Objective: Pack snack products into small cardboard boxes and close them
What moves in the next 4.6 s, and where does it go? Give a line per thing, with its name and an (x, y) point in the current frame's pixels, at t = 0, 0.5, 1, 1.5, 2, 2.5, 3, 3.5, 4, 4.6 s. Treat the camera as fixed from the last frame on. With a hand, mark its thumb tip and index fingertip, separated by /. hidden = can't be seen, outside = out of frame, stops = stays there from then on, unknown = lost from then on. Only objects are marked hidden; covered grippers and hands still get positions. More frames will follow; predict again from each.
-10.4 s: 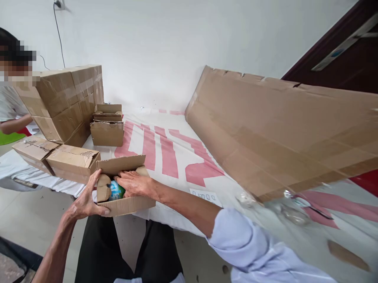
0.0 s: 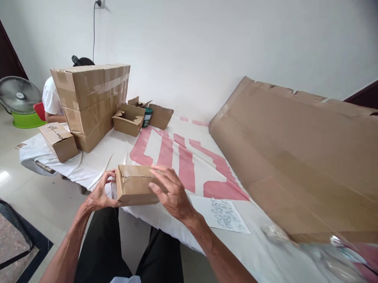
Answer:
small cardboard box: (137, 185) (138, 185) (140, 182) (116, 174) (126, 179) (140, 188) (140, 190) (135, 188) (137, 187) (139, 188)
left hand: (121, 204)/(117, 178) (139, 209)/(125, 175) (122, 198)/(115, 170) (91, 176)/(95, 159) (104, 184)/(101, 163) (117, 196)/(114, 179) (119, 199)/(118, 186) (118, 199)/(121, 188) (121, 198)/(121, 191) (122, 198)/(124, 190)
right hand: (151, 183)/(146, 170) (150, 187)/(145, 173) (171, 185)/(167, 177) (169, 185)/(168, 184) (176, 193)/(173, 190) (166, 196)/(165, 189) (166, 198)/(165, 191) (152, 186)/(149, 181) (135, 190)/(126, 181) (130, 181)/(122, 177)

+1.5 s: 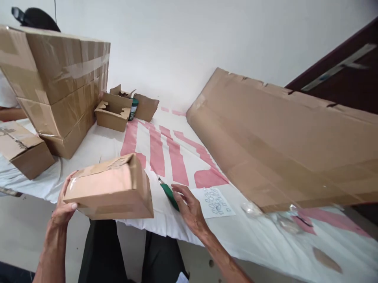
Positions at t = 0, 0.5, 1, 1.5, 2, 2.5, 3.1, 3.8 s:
small cardboard box: (111, 189) (124, 193) (147, 205) (147, 208) (143, 209) (144, 206) (147, 207) (149, 207)
left hand: (79, 203)/(79, 172) (100, 212)/(90, 178) (124, 229)/(113, 200) (129, 236)/(121, 211) (128, 237)/(125, 213) (130, 234)/(125, 217) (131, 232)/(129, 215) (135, 228)/(130, 202)
right hand: (174, 191)/(169, 187) (183, 199)/(177, 194) (178, 209)/(174, 200) (179, 212)/(175, 203) (163, 202)/(159, 197) (143, 212)/(132, 203) (135, 200)/(125, 198) (131, 194)/(121, 196)

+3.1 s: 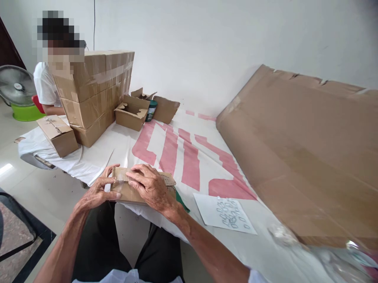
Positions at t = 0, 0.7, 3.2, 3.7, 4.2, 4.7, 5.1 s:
small cardboard box: (141, 186) (144, 187) (148, 179) (148, 180) (129, 173) (148, 183) (148, 186)
yellow snack box: hidden hidden (143, 166) (141, 166) (140, 168) (139, 169) (142, 177)
left hand: (122, 197)/(125, 188) (126, 195)/(128, 180) (122, 179)/(123, 159) (122, 186)/(121, 161) (100, 180)/(103, 157) (120, 192)/(122, 161) (120, 196)/(121, 164)
right hand: (132, 179)/(123, 174) (129, 174)/(121, 173) (280, 216)/(276, 215) (276, 217)/(274, 216) unknown

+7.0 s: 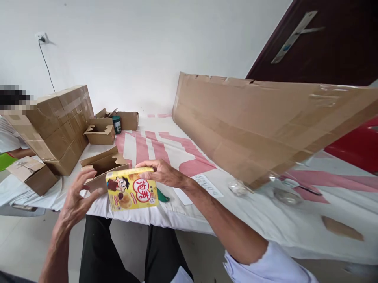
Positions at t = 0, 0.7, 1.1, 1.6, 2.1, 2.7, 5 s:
yellow snack box: (132, 189) (122, 170) (127, 175) (126, 172) (120, 152) (140, 175) (116, 132)
left hand: (100, 189)/(98, 175) (116, 181)/(111, 168) (122, 184)/(116, 174) (121, 181)/(115, 170) (113, 166)/(108, 153) (94, 182)/(80, 160) (93, 191)/(91, 175)
right hand: (138, 178)/(134, 172) (136, 177)/(132, 164) (137, 180)/(134, 170) (135, 177)/(132, 167) (134, 160)/(131, 146) (148, 184)/(144, 175) (118, 148)/(119, 143)

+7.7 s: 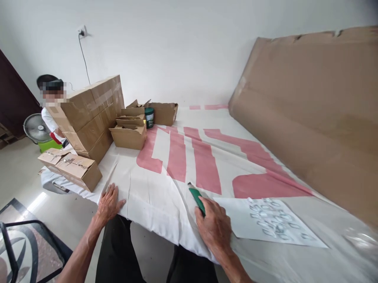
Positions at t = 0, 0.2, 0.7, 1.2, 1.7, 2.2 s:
small cardboard box: (80, 171) (80, 171) (79, 169) (100, 173) (132, 190) (145, 193)
left hand: (122, 200)/(120, 188) (108, 199)/(110, 183) (78, 183)/(95, 159) (103, 180)/(114, 159) (119, 193)/(114, 158) (120, 206)/(113, 175)
right hand: (198, 206)/(196, 196) (198, 206)/(196, 197) (199, 206)/(196, 195) (199, 205)/(196, 194) (199, 205)/(196, 195) (189, 201)/(189, 192)

